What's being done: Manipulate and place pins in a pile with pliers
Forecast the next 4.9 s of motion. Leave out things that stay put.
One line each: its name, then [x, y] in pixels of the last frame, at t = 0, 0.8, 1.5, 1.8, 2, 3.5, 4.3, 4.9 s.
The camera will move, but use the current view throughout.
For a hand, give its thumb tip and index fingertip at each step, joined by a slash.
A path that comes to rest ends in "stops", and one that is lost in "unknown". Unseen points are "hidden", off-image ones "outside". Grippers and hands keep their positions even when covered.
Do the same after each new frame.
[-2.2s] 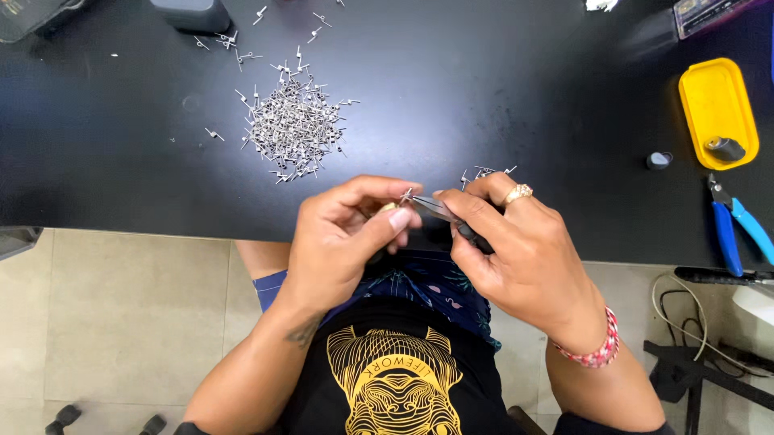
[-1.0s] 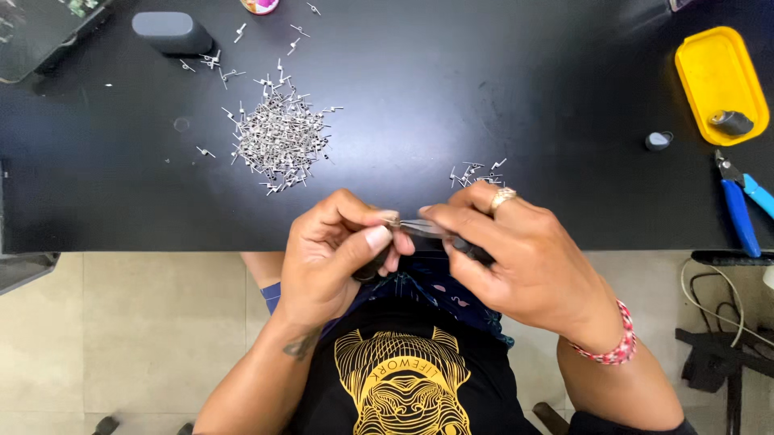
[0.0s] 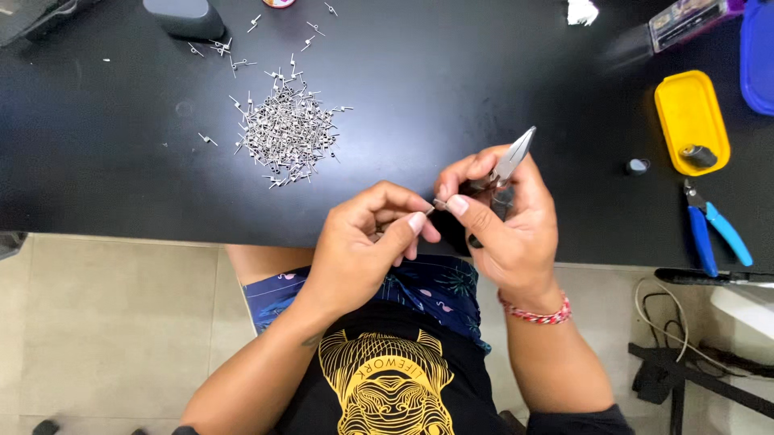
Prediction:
black-handled needle-nose pliers: [496, 179] [443, 218] [452, 226] [454, 236] [451, 237] [534, 203] [455, 230] [447, 230]
black tool with brass tip: [399, 226] [385, 234] [386, 226] [386, 238] [382, 237] [390, 231] [381, 240] [381, 224]
small coiled metal pin: [439, 203] [408, 200] [413, 205] [411, 221] [408, 221] hidden hidden hidden
left hand: [420, 217]/[425, 213] [397, 211]/[404, 205] [407, 218]/[405, 206] [410, 239]/[404, 229] [408, 231]/[402, 218] [402, 230]/[416, 214] [394, 215]/[398, 215] [402, 223]/[403, 198]
right hand: [451, 199]/[476, 179] [453, 227]/[432, 202] [463, 241]/[438, 213] [459, 242]/[436, 226] [456, 240]/[431, 224] [508, 205]/[517, 200] [465, 234]/[443, 211] [459, 244]/[437, 218]

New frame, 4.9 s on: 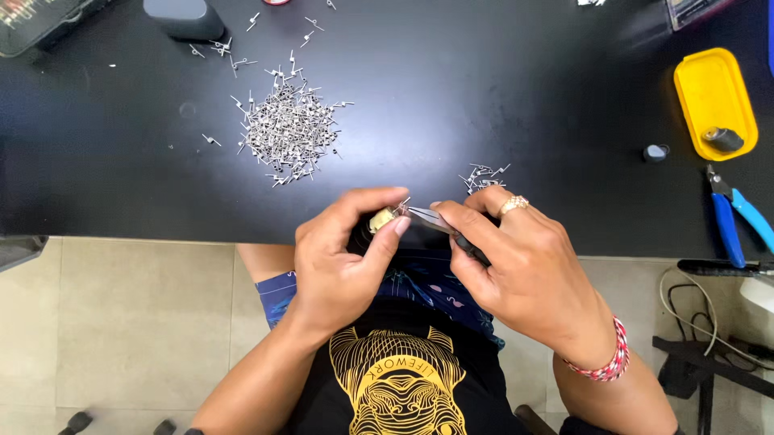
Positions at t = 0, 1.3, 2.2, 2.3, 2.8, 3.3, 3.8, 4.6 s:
black-handled needle-nose pliers: [447, 226] [467, 234] [526, 206] [541, 182] [514, 170] [533, 195] [504, 208] [457, 219]
black tool with brass tip: [380, 221] [374, 247] [283, 203] [249, 173] [373, 203] [430, 229] [415, 223] [390, 212]
small coiled metal pin: hidden hidden hidden hidden hidden [476, 215] [451, 213] [414, 197]
left hand: [400, 219]/[401, 194] [385, 224]/[392, 207] [331, 177]/[323, 182] [282, 140]/[265, 136] [382, 209]/[390, 183] [458, 225]/[456, 211] [438, 219]/[441, 207] [411, 213]/[416, 193]
right hand: [461, 240]/[437, 213] [479, 239]/[451, 214] [518, 214]/[511, 199] [537, 190]/[533, 179] [530, 172]/[514, 163] [489, 208]/[507, 202] [474, 211]/[480, 204] [472, 229]/[446, 203]

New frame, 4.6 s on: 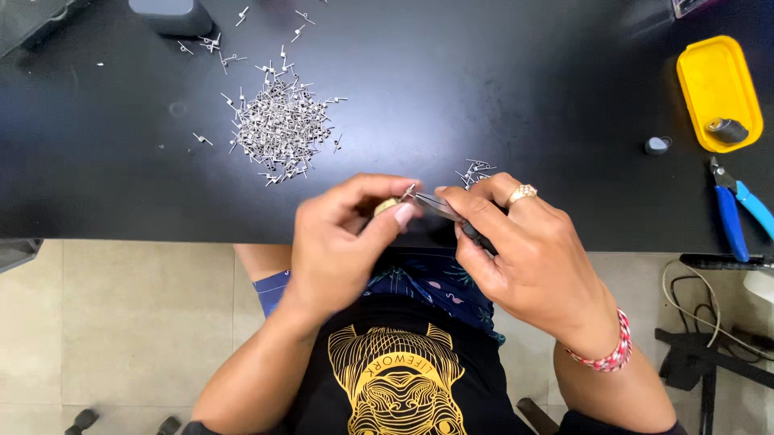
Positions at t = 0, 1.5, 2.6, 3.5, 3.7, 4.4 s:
black-handled needle-nose pliers: [452, 215] [528, 208] [511, 197] [453, 219] [450, 220] [445, 228]
black tool with brass tip: [385, 209] [320, 224] [401, 239] [383, 242] [383, 243] [366, 224]
small coiled metal pin: hidden hidden [453, 219] [409, 202] [410, 203] [401, 207]
left hand: [406, 210]/[411, 189] [327, 179]/[329, 172] [441, 227]/[442, 226] [396, 210]/[405, 206] [399, 209]/[407, 207] [394, 208]/[392, 210]
right hand: [468, 225]/[442, 199] [517, 213]/[510, 200] [468, 214]/[488, 199] [462, 222]/[439, 199] [458, 221]/[434, 201] [456, 240]/[427, 213]

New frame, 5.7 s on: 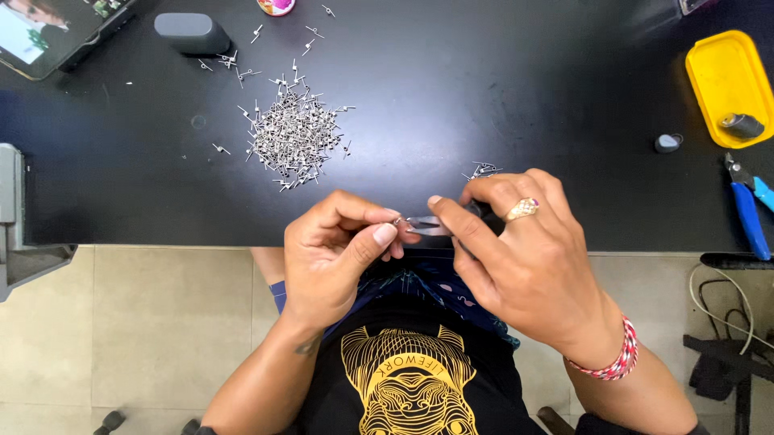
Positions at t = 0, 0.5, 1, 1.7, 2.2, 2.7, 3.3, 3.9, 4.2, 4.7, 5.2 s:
black-handled needle-nose pliers: [447, 226] [466, 242] [523, 181] [537, 201] [520, 208] [457, 219] [452, 225] [459, 234] [461, 234] [458, 231] [461, 257]
black tool with brass tip: hidden hidden [260, 192] [426, 235] [395, 228] [391, 241] [380, 221] [389, 238] [399, 252] [350, 229] [302, 207]
small coiled metal pin: [400, 221] [377, 253] hidden hidden hidden hidden hidden hidden hidden hidden hidden
small coiled metal pin: hidden hidden hidden [478, 212] [438, 207] [414, 200] [410, 203] [411, 216] [416, 219] [411, 223] [394, 271]
left hand: [393, 227]/[392, 222] [372, 252]/[370, 249] [249, 154]/[248, 150] [453, 233]/[454, 211] [426, 217]/[434, 208] [406, 207]/[408, 207] [408, 213]/[400, 200] [410, 235]/[403, 228] [408, 229]/[410, 225] [404, 232]/[404, 224] [389, 269]/[388, 262]
right hand: [454, 229]/[436, 203] [470, 247]/[447, 225] [530, 181]/[517, 174] [480, 216]/[517, 199] [485, 223]/[495, 207] [467, 223]/[440, 199] [465, 240]/[440, 211] [460, 239]/[437, 218] [470, 237]/[441, 221] [467, 234]/[445, 209] [466, 258]/[447, 235]

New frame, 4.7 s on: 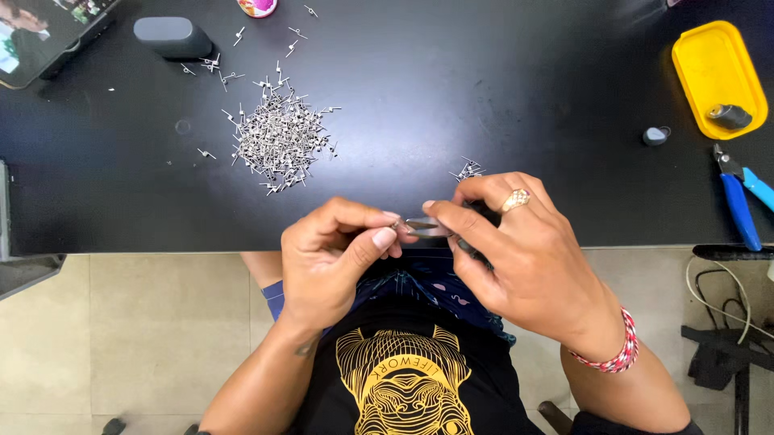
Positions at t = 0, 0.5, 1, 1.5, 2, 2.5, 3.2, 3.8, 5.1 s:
black-handled needle-nose pliers: [445, 230] [448, 257] [507, 182] [508, 166] [491, 185] [452, 214] [443, 215] [441, 228] [460, 218]
black tool with brass tip: [337, 231] [288, 210] [240, 190] [390, 218] [397, 226] [368, 239] [368, 216] [360, 237] hidden
small coiled metal pin: [398, 224] [379, 272] hidden hidden hidden hidden hidden hidden hidden
small coiled metal pin: hidden hidden hidden hidden [439, 208] [389, 195] [394, 197] [396, 211] hidden
left hand: [391, 232]/[391, 224] [374, 271]/[373, 264] [209, 145]/[232, 146] [412, 214]/[420, 199] [423, 223]/[412, 205] [379, 205]/[387, 200] [392, 212]/[387, 189] [392, 225]/[386, 220] [350, 215]/[342, 223]
right hand: [455, 233]/[431, 208] [454, 257]/[434, 234] [517, 189]/[504, 181] [469, 169]/[480, 163] [447, 202]/[469, 194] [457, 221]/[430, 196] [459, 228]/[428, 202] [455, 235]/[424, 214] [470, 223]/[452, 210]

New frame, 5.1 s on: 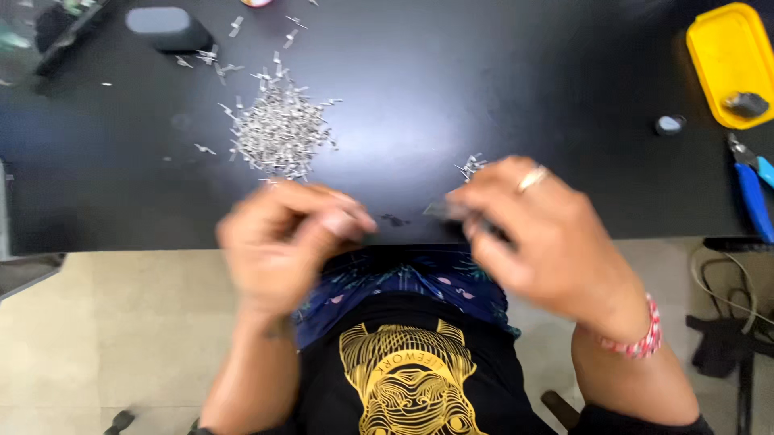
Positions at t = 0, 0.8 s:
black-handled needle-nose pliers: [464, 214] [516, 173]
left hand: [351, 211]/[343, 220] [398, 211]/[409, 193]
right hand: [475, 219]/[456, 205] [498, 169]/[495, 169]

